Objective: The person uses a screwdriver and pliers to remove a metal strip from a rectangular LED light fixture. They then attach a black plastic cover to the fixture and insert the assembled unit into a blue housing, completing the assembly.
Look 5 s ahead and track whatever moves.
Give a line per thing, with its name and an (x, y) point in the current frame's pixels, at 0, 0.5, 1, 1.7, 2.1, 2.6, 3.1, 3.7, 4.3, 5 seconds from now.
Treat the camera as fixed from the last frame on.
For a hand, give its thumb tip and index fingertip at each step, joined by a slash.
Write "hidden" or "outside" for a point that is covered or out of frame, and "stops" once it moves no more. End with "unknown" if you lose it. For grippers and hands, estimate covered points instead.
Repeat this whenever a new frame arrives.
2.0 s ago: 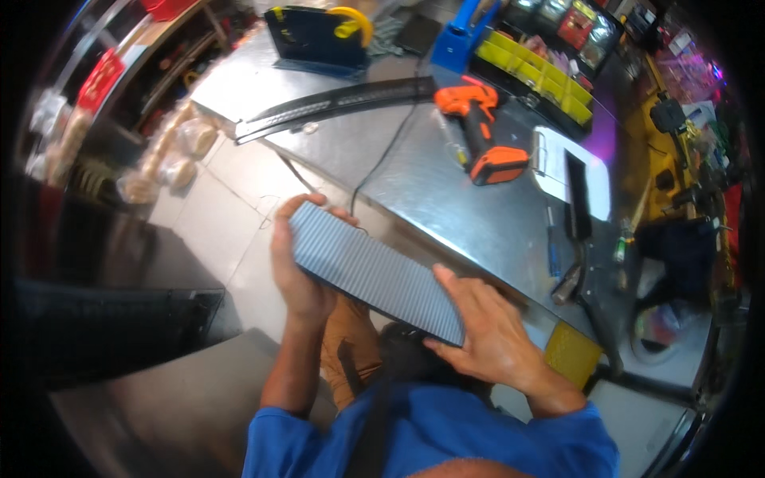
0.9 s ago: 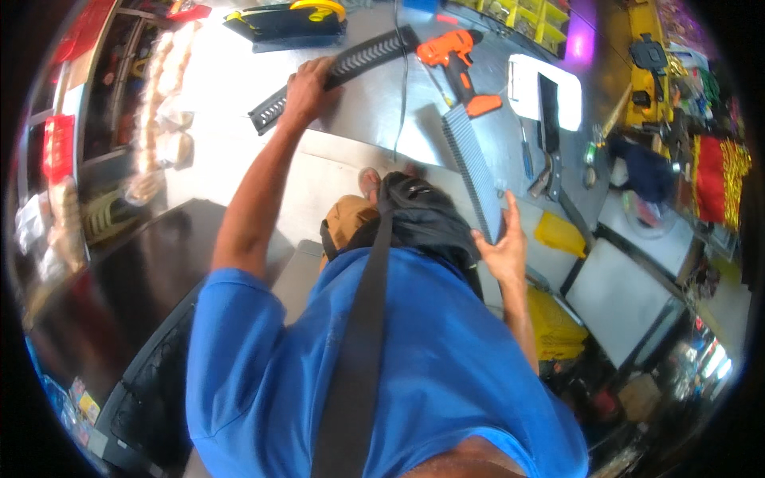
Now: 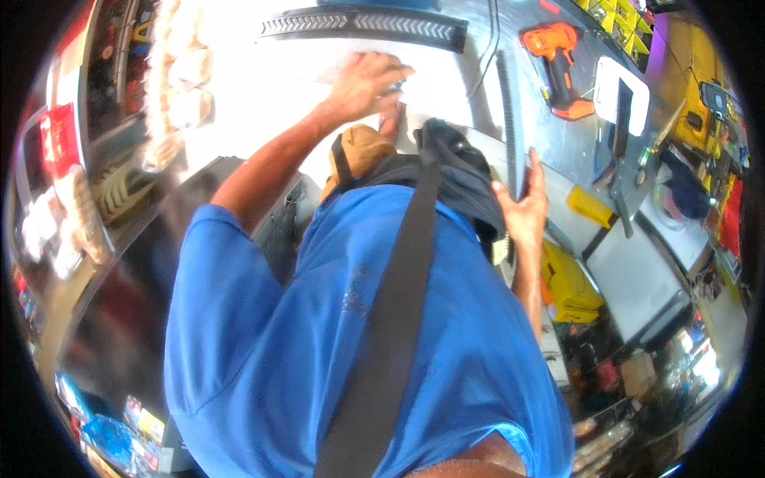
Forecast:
grey ribbed rectangular panel: (513, 125) (509, 125) (546, 127) (508, 143) (524, 151) (578, 106) (634, 98) (607, 60) (519, 17) (639, 115)
blue heat sealer with hinged arm: outside outside outside outside outside (602, 14) (614, 108) (580, 83) (368, 69) (374, 103)
left hand: (397, 91)/(413, 69) (415, 85)/(425, 77) (490, 76)/(501, 67) outside outside outside (505, 182)/(503, 106) (444, 130)/(388, 9) (316, 77)/(418, 28) (304, 56)/(442, 1)
right hand: (493, 185)/(532, 151) (502, 177)/(530, 152) (535, 183)/(564, 159) (504, 194)/(528, 165) (512, 201)/(534, 175) (574, 121)/(552, 102) (599, 126)/(579, 77) (509, 147)/(566, 39) (505, 207)/(570, 92) (576, 237)/(611, 131)

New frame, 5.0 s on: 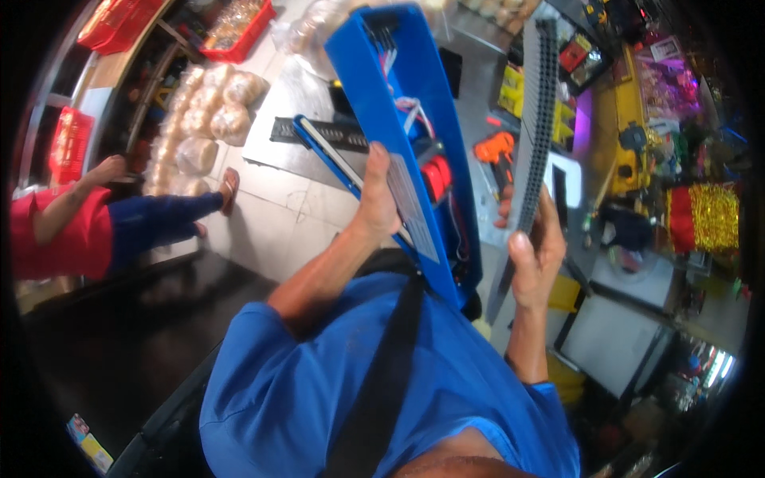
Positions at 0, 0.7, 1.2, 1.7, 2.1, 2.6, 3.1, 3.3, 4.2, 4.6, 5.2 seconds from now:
grey ribbed rectangular panel: (532, 161) (477, 166) (482, 170) (488, 172) (483, 185) (496, 191) (495, 184) (496, 174) (447, 229) (445, 230) (429, 165)
blue heat sealer with hinged arm: (412, 155) (435, 165) (443, 176) (443, 176) (441, 190) (459, 194) (460, 188) (459, 184) (417, 230) (414, 230) (388, 161)
left hand: (362, 145)/(423, 127) (407, 157)/(457, 141) (415, 167)/(458, 153) (415, 184)/(457, 164) (415, 189)/(458, 171) (433, 200)/(463, 178) (445, 199)/(471, 178) (467, 197)/(475, 166) (433, 124)/(438, 117) (416, 117)/(427, 117) (411, 148)/(396, 114)
right hand: (513, 236)/(525, 182) (463, 247)/(493, 195) (464, 251)/(495, 200) (458, 256)/(496, 208) (464, 267)/(495, 217) (473, 273)/(503, 224) (476, 259)/(502, 210) (478, 233)/(503, 189) (436, 303)/(429, 249) (431, 286)/(443, 227) (435, 258)/(430, 202)

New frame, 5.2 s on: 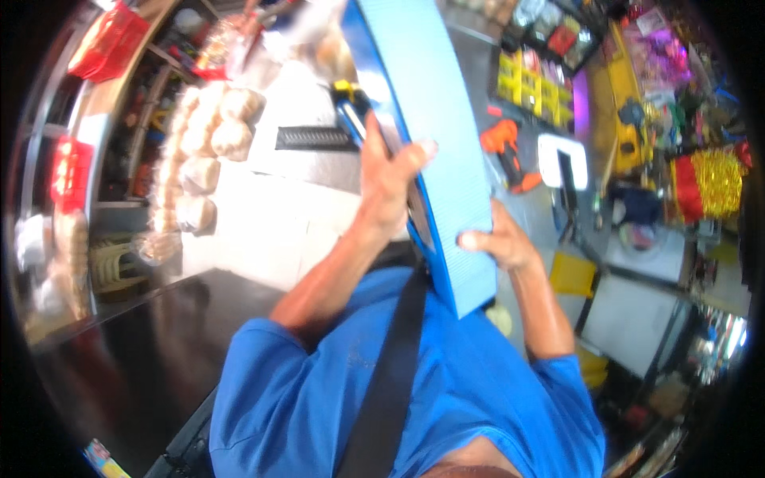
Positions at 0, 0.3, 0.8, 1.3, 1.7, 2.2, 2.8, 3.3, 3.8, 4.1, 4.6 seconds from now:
grey ribbed rectangular panel: (442, 149) (438, 134) (421, 125) (427, 140) (439, 158) (442, 197) (401, 153) (419, 209) (454, 226) hidden hidden
blue heat sealer with hinged arm: (400, 149) (395, 142) (372, 120) (423, 83) (441, 93) (442, 122) (438, 129) (446, 193) (485, 199) (516, 185) (469, 169)
left hand: (424, 132)/(403, 102) (405, 64)/(389, 49) outside (410, 115)/outside (434, 143)/(428, 11) (434, 184)/(439, 44) (253, 60)/outside (327, 39)/(370, 26) (440, 103)/(454, 102) (492, 146)/(508, 141) (455, 147)/(462, 153)
right hand: (458, 242)/(444, 189) (456, 244)/(445, 189) (444, 250)/(454, 162) (434, 206)/(468, 127) (437, 207)/(481, 123) (439, 196)/(488, 56) (559, 177)/(531, 149) (540, 240)/(499, 202) (534, 281)/(520, 235) (540, 254)/(544, 220) (474, 200)/(486, 184)

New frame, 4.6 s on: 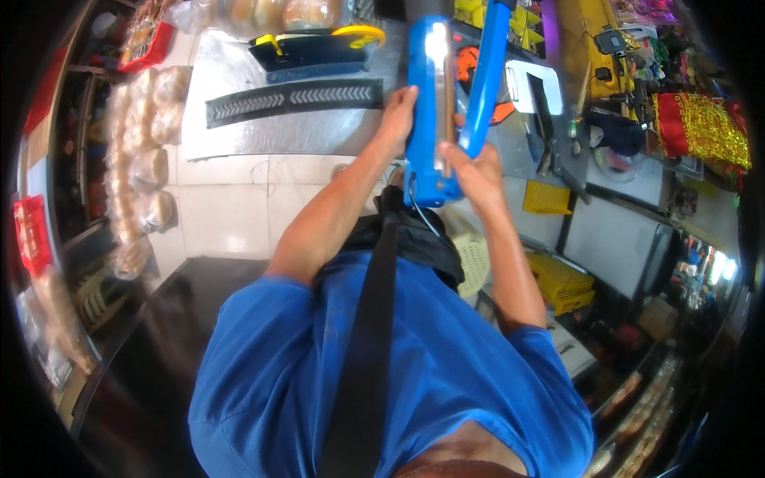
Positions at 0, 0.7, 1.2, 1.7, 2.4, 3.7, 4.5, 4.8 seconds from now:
blue heat sealer with hinged arm: (433, 108) (434, 90) (429, 90) (430, 81) (424, 103) (408, 133) (427, 122) (430, 146)
left hand: (413, 84)/(422, 89) (430, 96)/(424, 109) (411, 145)/(400, 145) (414, 167)/(395, 139) (420, 174)/(385, 157) (407, 177)/(383, 171) (403, 130)/(422, 126) (346, 209)/(450, 107)
right hand: (443, 146)/(454, 124) (426, 116)/(435, 112) (422, 119)/(432, 112) (439, 48)/(474, 36) (436, 38)/(467, 22) (404, 152)/(410, 145) (400, 201)/(444, 154) (471, 294)/(456, 164)

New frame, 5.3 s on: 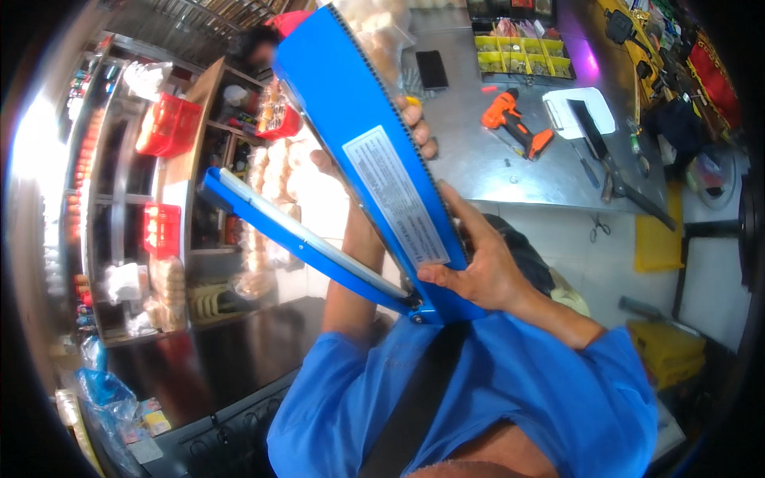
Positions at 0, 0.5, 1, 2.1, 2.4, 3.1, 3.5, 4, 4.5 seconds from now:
grey ribbed rectangular panel: (412, 149) (436, 149) (505, 105) (365, 175) (368, 195) (355, 186) (359, 173) (374, 192) (370, 201)
blue heat sealer with hinged arm: (373, 173) (398, 165) (443, 125) (403, 147) (397, 172) (385, 163) (384, 147) (385, 149) (381, 158)
left hand: (292, 165)/(394, 99) (323, 171)/(425, 106) (334, 140)/(355, 119) (392, 203)/(410, 128) (379, 203)/(402, 135) (374, 220)/(399, 143) (376, 207)/(402, 133) (302, 174)/(329, 98) (300, 194)/(324, 110)
right hand: (421, 279)/(443, 185) (472, 208)/(420, 206) (509, 216)/(424, 181) (422, 233)/(442, 155) (410, 234)/(432, 167) (404, 246)/(436, 168) (403, 242)/(434, 150) (428, 231)/(431, 146) (425, 236)/(429, 155)

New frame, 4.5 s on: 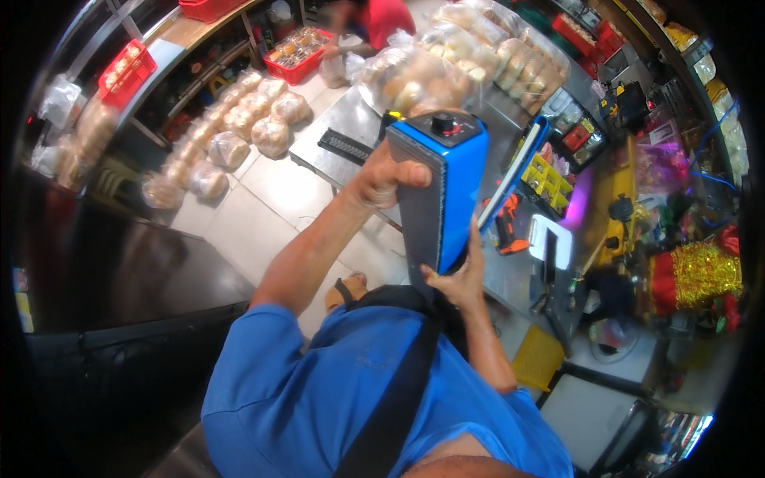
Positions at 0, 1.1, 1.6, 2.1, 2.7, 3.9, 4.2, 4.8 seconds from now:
grey ribbed rectangular panel: (418, 215) (386, 209) (387, 214) (387, 219) (394, 210) (483, 240) (466, 275) (517, 236)
blue heat sealer with hinged arm: (458, 191) (420, 190) (419, 195) (420, 200) (426, 192) (503, 204) (485, 239) (514, 205)
left hand: (421, 177)/(458, 121) (376, 171)/(423, 119) (372, 174)/(424, 127) (374, 178)/(428, 130) (387, 163)/(435, 127) (480, 256)/(513, 164) (466, 271)/(513, 199) (559, 234)/(561, 155)
right hand: (421, 267)/(468, 209) (401, 265)/(445, 206) (402, 271)/(445, 211) (403, 274)/(447, 215) (408, 267)/(452, 208) (456, 256)/(466, 210) (452, 252)/(464, 215) (476, 257)/(482, 219)

